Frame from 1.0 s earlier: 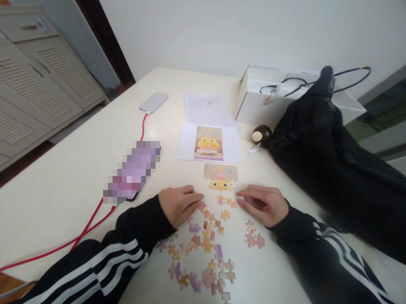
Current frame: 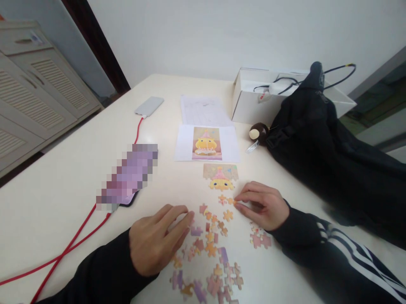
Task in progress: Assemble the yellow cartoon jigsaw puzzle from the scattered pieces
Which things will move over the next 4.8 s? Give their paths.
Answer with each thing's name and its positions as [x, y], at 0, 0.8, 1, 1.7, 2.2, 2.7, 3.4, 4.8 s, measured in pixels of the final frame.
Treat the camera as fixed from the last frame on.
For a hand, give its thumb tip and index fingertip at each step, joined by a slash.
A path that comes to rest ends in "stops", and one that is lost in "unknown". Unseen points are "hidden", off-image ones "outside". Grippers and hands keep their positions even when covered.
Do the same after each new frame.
yellow puzzle piece: [232, 202] [230, 203] [221, 193] stops
left hand: [186, 225]/[194, 214] [219, 229]/[224, 220] [220, 231]/[222, 226] [217, 210]/[220, 197] [215, 208]/[219, 195] [209, 209]/[216, 201] [209, 214]/[218, 208] [212, 216]/[223, 203]
right hand: [236, 202]/[235, 203] [234, 204]/[233, 202] [227, 196]/[226, 192] [228, 193]/[227, 196] [235, 188]/[228, 189] [232, 207]/[224, 204] [229, 195]/[224, 196] [230, 201]/[225, 203]

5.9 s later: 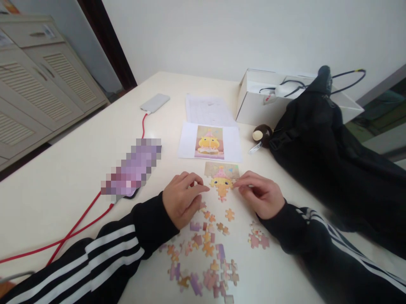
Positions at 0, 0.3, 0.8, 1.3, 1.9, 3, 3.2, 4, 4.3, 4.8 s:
yellow-orange puzzle piece: [173, 252] [173, 252] [173, 252] [173, 252] [176, 254] [215, 195] [218, 199] [216, 195] stops
left hand: [198, 196]/[209, 191] [203, 202]/[206, 200] [204, 203]/[206, 202] [177, 221]/[181, 210] [173, 256]/[176, 251] [218, 197]/[219, 181] [221, 201]/[225, 185] [216, 196]/[214, 194] [216, 197]/[216, 195] [213, 194]/[218, 193]
right hand: [242, 186]/[234, 188] [244, 182]/[240, 180] [232, 260]/[229, 257] [222, 235]/[220, 240] [226, 226]/[219, 232] [229, 202]/[222, 197] [229, 202]/[220, 203] [229, 197]/[223, 195] [231, 199]/[222, 197] [236, 198]/[223, 196]

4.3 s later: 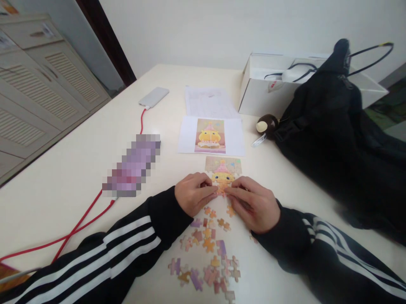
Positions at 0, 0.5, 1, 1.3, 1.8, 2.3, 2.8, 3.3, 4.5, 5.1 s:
left hand: [217, 193]/[217, 191] [212, 190]/[219, 189] [199, 201]/[200, 195] [200, 202]/[204, 200] [200, 204]/[203, 202] [202, 203]/[201, 200] [200, 200]/[203, 197] [199, 198]/[203, 200] [200, 199]/[203, 198] [201, 202]/[201, 199]
right hand: [232, 195]/[223, 192] [237, 194]/[224, 192] [271, 160]/[268, 159] [262, 163]/[256, 165] [259, 166]/[254, 167] [257, 167]/[253, 168] stops

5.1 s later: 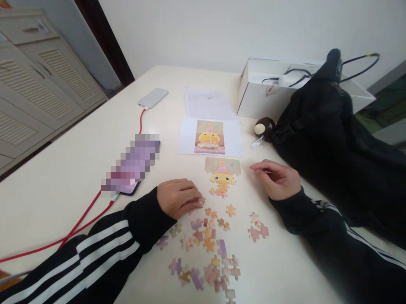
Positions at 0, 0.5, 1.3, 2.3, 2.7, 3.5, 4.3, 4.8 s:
left hand: [201, 202]/[202, 199] [200, 198]/[202, 198] [200, 195]/[202, 198] [201, 195]/[201, 195] [199, 194]/[202, 195] [197, 194]/[202, 196] [213, 190]/[214, 184] [215, 191]/[213, 185]
right hand: [255, 168]/[249, 170] [255, 169]/[249, 171] [254, 170]/[249, 171] [254, 170]/[248, 171] [254, 170]/[248, 171] [253, 170]/[247, 173] [235, 193]/[226, 187] [234, 193]/[226, 183]

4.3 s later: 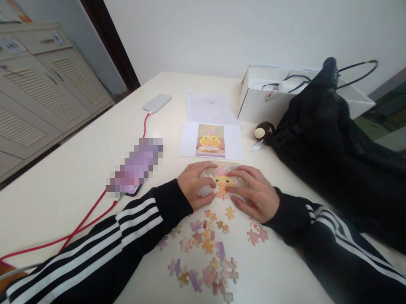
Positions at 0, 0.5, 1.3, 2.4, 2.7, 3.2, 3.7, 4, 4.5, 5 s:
left hand: [213, 191]/[214, 186] [215, 192]/[214, 186] [216, 194]/[219, 186] [212, 194]/[217, 175] [212, 195]/[217, 174] [213, 194]/[216, 175] [193, 192]/[196, 188] [187, 196]/[191, 195] [182, 197]/[190, 195] [186, 197]/[190, 199]
right hand: [234, 195]/[226, 189] [234, 195]/[226, 185] [235, 195]/[228, 190] [237, 184]/[233, 171] [237, 184]/[233, 171] [238, 184]/[233, 172] [251, 170]/[248, 166] [249, 171]/[245, 169] [246, 174]/[242, 174] [245, 173]/[242, 174]

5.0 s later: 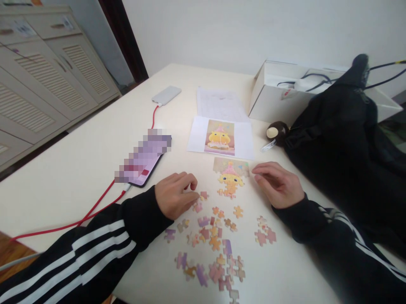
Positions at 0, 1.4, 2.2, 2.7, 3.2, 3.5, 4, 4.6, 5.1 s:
mauve and yellow puzzle piece: [204, 195] [207, 186] [207, 186] [207, 186] [206, 187] [206, 187] [206, 187] hidden hidden
light pink puzzle piece: [197, 206] [197, 206] [197, 206] [197, 206] [197, 206] [198, 208] [198, 205] [216, 197] [232, 202]
left hand: [194, 194]/[198, 196] [207, 186]/[206, 184] [203, 184]/[207, 179] [204, 187]/[205, 181] [201, 190]/[203, 186] [198, 209]/[200, 202] [189, 220]/[196, 209] [212, 200]/[214, 197] [236, 206]/[231, 199]
right hand: [256, 174]/[252, 175] [257, 174]/[253, 175] [256, 175]/[252, 176] [256, 175]/[251, 176] [255, 175]/[251, 176] [255, 175]/[251, 176] [256, 176]/[251, 176] [249, 187]/[244, 184] [239, 205]/[234, 201]

